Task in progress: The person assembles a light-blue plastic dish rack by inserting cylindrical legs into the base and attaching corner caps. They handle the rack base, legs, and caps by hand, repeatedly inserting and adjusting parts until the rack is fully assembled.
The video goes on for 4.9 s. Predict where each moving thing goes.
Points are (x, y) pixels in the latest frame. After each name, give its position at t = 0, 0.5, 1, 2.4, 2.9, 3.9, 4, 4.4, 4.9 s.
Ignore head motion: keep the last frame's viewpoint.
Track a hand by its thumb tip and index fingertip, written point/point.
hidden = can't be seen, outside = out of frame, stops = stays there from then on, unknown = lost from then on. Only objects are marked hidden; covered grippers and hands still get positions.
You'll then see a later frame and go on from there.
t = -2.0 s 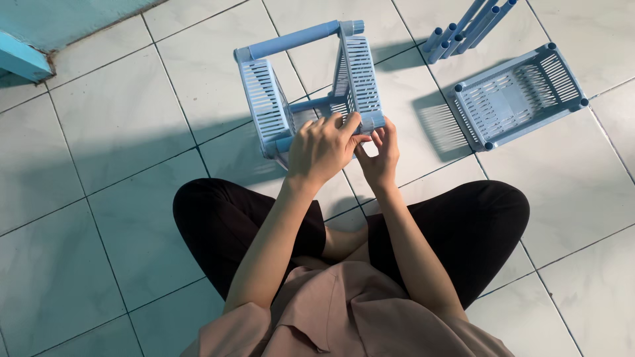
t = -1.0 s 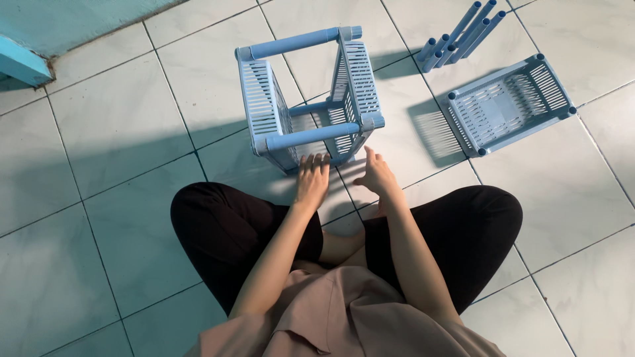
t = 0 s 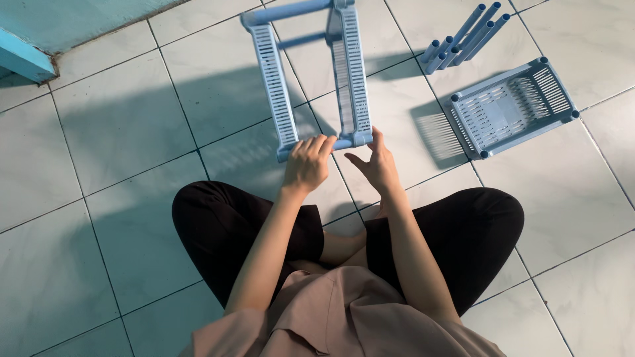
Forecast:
light-blue slotted basket tray: (350, 74) (346, 83) (345, 85) (351, 82) (351, 81) (357, 81) (363, 85) (366, 82) (362, 77)
blue cylindrical leg: (327, 145) (321, 142) (320, 142) (322, 138) (318, 142) (301, 59) (304, 51) (307, 34) (304, 33)
blue cylindrical leg: hidden hidden hidden hidden (321, 153) (321, 143) (322, 143) (322, 133) (323, 126)
left hand: (329, 148)/(333, 138) (359, 150)/(343, 131) (360, 145)/(345, 135) (357, 153)/(343, 129) (330, 158)/(333, 144) (346, 151)/(339, 135) (359, 156)/(345, 135) (369, 136)/(352, 125) (371, 130)/(349, 120)
right hand: (346, 155)/(371, 125) (345, 154)/(368, 124) (345, 153)/(366, 124) (348, 151)/(368, 125) (347, 173)/(366, 141) (342, 151)/(368, 118) (349, 146)/(372, 116) (353, 140)/(380, 117) (358, 139)/(379, 116)

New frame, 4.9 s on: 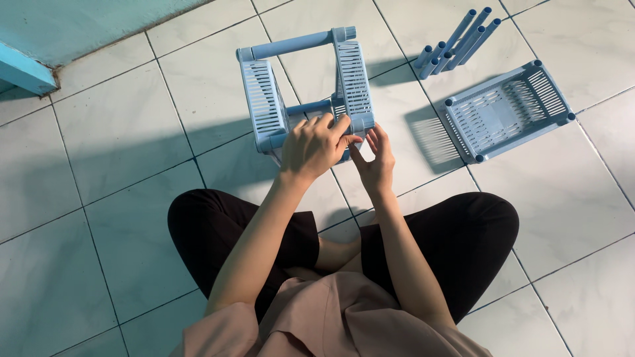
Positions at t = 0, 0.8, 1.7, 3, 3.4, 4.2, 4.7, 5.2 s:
light-blue slotted basket tray: (353, 85) (359, 87) (362, 87) (369, 97) (372, 97) (425, 89) (424, 123) (465, 105)
light-blue slotted rack base with legs: (263, 104) (264, 101) (266, 106) (244, 104) (245, 103) (249, 119) stops
blue cylindrical leg: (292, 45) (300, 40) (300, 45) (275, 52) (278, 50) (270, 49) stops
blue cylindrical leg: (313, 135) (314, 135) (318, 137) (310, 134) (314, 135) (296, 129) stops
left hand: (361, 137)/(340, 128) (357, 143)/(342, 111) (352, 119)/(337, 94) (323, 41)/(315, 40) (326, 48)/(321, 33) (335, 32)/outside (361, 181)/(342, 156) (408, 163)/(392, 133)
right hand: (352, 146)/(372, 123) (354, 143)/(377, 122) (359, 142)/(382, 123) (365, 144)/(388, 126) (367, 143)/(389, 128) (419, 139)/(436, 133) (468, 139)/(462, 132) (476, 149)/(486, 137)

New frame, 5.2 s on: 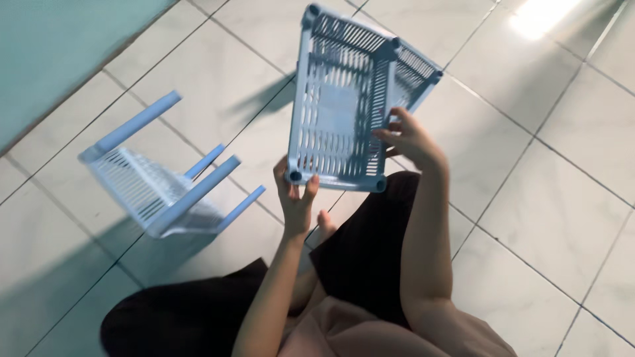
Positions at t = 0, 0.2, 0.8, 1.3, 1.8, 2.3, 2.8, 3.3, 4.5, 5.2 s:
light-blue slotted basket tray: (342, 104) (388, 69) (388, 62) (387, 64) (386, 68) (388, 76) (381, 82) stops
light-blue slotted rack base with legs: (147, 193) (147, 193) (147, 193) (147, 193) (147, 193) (147, 193) (147, 193) (147, 193) (170, 190) (140, 222)
blue cylindrical leg: (139, 121) (139, 121) (139, 121) (139, 121) (139, 121) (139, 121) (139, 121) (139, 121) (146, 122) (199, 157)
blue cylindrical leg: (198, 192) (198, 192) (198, 192) (198, 192) (198, 192) (198, 192) (198, 192) (198, 192) (231, 175) (228, 248)
left hand: (317, 177)/(294, 154) (327, 131)/(321, 113) (322, 83)/(324, 83) (333, 87)/(331, 86) (333, 89)/(329, 83) (334, 96)/(330, 91) (296, 204)/(297, 197) (221, 247)/(214, 254) (129, 147)/(88, 158) (136, 218)/(130, 219)
right hand: (377, 133)/(382, 118) (422, 94)/(426, 83) (402, 93)/(412, 87) (397, 97)/(408, 91) (394, 107)/(402, 101) (391, 114)/(396, 110) (424, 91)/(455, 89) (355, 114)/(366, 87) (113, 141)/(75, 114) (153, 191)/(135, 176)

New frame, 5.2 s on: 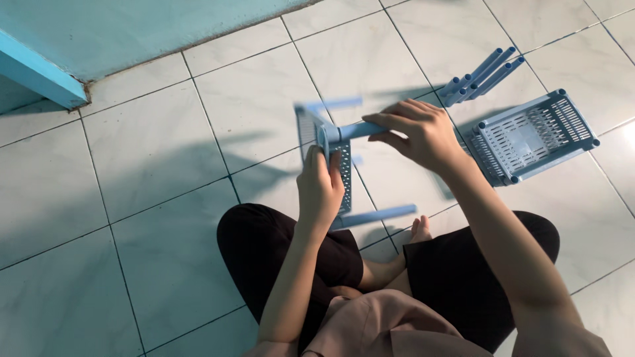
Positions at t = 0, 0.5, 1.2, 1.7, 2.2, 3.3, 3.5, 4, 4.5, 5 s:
light-blue slotted rack base with legs: (322, 159) (320, 122) (301, 128) (298, 121) stops
blue cylindrical leg: (369, 128) (358, 171) (392, 172) (497, 183) (532, 222) (501, 51) (496, 53) (490, 63) (491, 62) (510, 54)
blue cylindrical leg: (377, 215) (352, 193) (339, 187) (335, 183) stops
left hand: (338, 154)/(329, 152) (320, 172)/(319, 169) (306, 178)/(302, 175) (325, 185)/(293, 186) (465, 180)/(462, 179) (436, 183)/(435, 185) stops
right hand: (371, 138)/(368, 120) (363, 180)/(362, 165) (409, 173)/(406, 164) (521, 180)/(528, 174) (549, 229)/(566, 223) (505, 51)/(512, 41) (497, 57)/(502, 47) (486, 73)/(489, 67) (485, 76)/(489, 67) (533, 103)/(549, 87)

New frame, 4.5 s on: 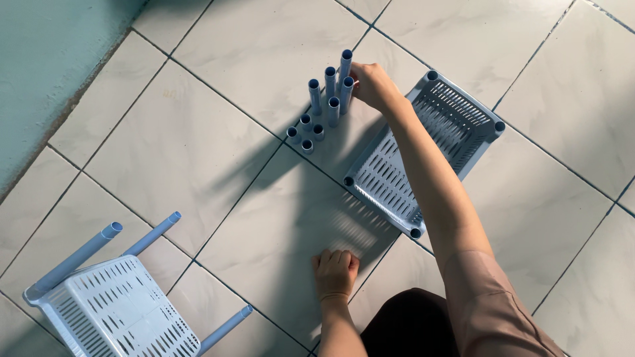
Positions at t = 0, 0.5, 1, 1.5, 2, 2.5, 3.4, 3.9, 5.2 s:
light-blue slotted rack base with legs: (117, 312) (117, 312) (117, 312) (117, 312) (118, 348) outside outside outside outside
blue cylindrical leg: (345, 69) (344, 84) stops
blue cylindrical leg: (225, 329) (225, 329) (225, 329) (225, 329) (232, 349) outside outside (264, 324) (375, 301)
left hand: (349, 254)/(347, 264) (353, 254)/(349, 260) (351, 293)/(343, 288) (219, 351)/(196, 353) outside outside outside outside (309, 352)/(293, 338)
right hand: (348, 88)/(347, 76) (402, 149)/(408, 131) (423, 327)/(426, 309) outside/(225, 353) outside outside outside (265, 343)/(270, 316) (411, 319)/(406, 291)

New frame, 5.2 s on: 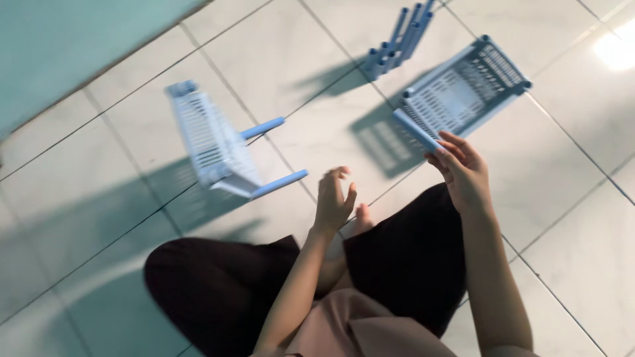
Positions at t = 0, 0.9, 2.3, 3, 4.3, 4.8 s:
blue cylindrical leg: (421, 132) (433, 38) (418, 44) (424, 22) stops
left hand: (353, 185)/(346, 170) (378, 176)/(376, 177) (377, 179)/(376, 180) (384, 172)/(381, 171) (258, 199)/(236, 183) (256, 194)/(247, 190)
right hand: (443, 149)/(441, 135) (428, 39)/(435, 26) (410, 59)/(414, 51) (442, 181)/(442, 172) (287, 200)/(284, 175) (295, 186)/(293, 173)

